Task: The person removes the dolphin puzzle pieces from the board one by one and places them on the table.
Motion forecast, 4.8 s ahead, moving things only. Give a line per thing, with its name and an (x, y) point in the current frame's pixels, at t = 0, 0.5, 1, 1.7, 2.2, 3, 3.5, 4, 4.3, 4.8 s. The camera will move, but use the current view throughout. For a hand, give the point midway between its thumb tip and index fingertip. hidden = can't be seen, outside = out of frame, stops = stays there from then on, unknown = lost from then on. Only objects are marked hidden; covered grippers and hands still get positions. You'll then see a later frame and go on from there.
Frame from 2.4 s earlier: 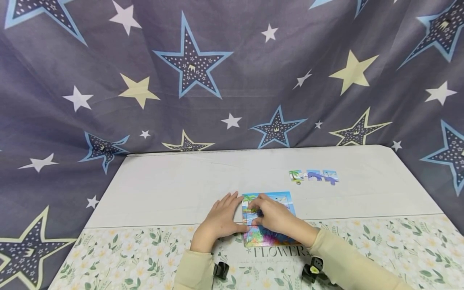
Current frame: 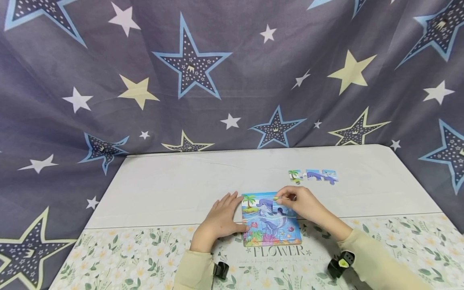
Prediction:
blue shoreline puzzle piece: (279, 205) (288, 201) (297, 196) (300, 193) stops
right hand: (271, 200) (281, 194) (291, 189) (293, 188) (292, 185) (290, 184) (284, 192) (275, 201) (267, 208) (261, 212)

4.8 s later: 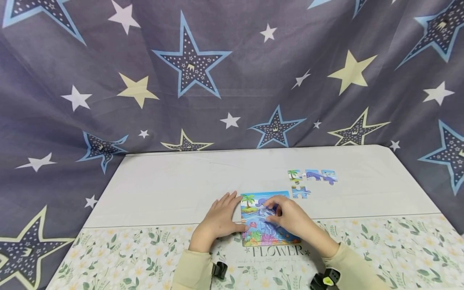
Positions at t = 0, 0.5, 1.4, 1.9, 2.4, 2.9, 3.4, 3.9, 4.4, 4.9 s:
dolphin belly puzzle piece: (266, 216) (267, 215) (267, 213) (266, 212) (267, 211) (277, 207) (288, 203) (295, 199) (306, 194) (315, 190)
right hand: (260, 212) (259, 212) (259, 212) (261, 207) (261, 205) (270, 199) (281, 194) (290, 188) (300, 183) (309, 179)

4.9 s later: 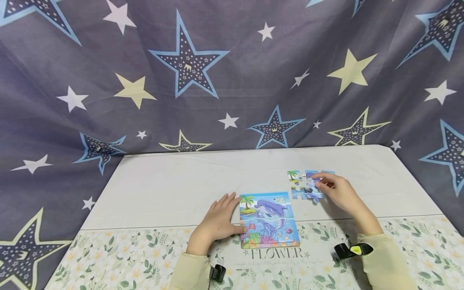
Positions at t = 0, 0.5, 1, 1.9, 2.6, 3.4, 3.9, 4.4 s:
right hand: (308, 180) (312, 180) (313, 183) (308, 181) (288, 192) (274, 207) (270, 214) (270, 216)

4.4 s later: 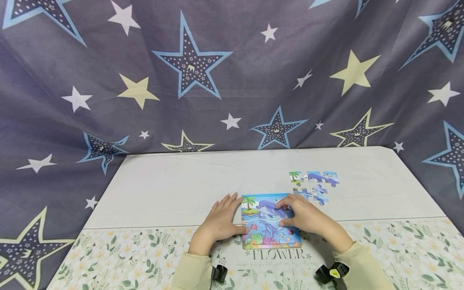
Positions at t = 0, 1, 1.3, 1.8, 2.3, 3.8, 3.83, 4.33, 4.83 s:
dolphin tail puzzle piece: (287, 215) (281, 216) (284, 215) (285, 215) (285, 215) (309, 198) (310, 197) (324, 193) (333, 191)
right hand: (272, 216) (272, 216) (271, 213) (274, 213) (275, 215) (298, 194) (299, 193) (312, 187) (321, 184)

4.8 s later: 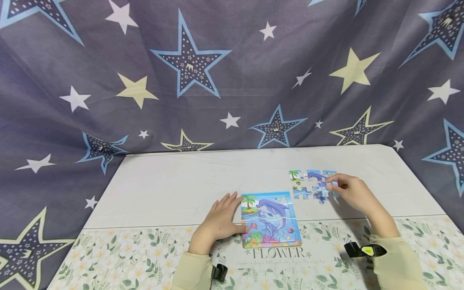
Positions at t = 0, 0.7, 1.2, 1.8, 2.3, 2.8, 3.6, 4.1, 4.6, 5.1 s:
right hand: (320, 183) (332, 187) (333, 190) (331, 185) (316, 184) (295, 191) (266, 209) (255, 221) (251, 227) (249, 228)

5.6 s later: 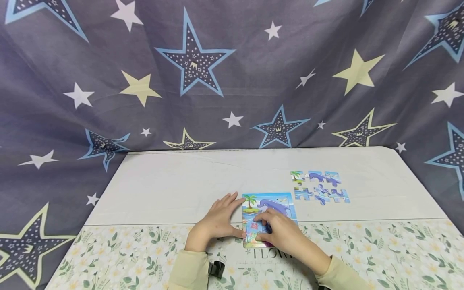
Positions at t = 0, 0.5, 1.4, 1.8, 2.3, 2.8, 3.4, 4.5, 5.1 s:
fish and coral puzzle piece: (253, 234) (253, 233) (254, 233) (260, 228) (271, 219) (279, 212) (292, 209) (307, 207) (306, 209)
right hand: (249, 229) (250, 228) (249, 223) (253, 216) (263, 208) (273, 199) (286, 197) (304, 198) (302, 202)

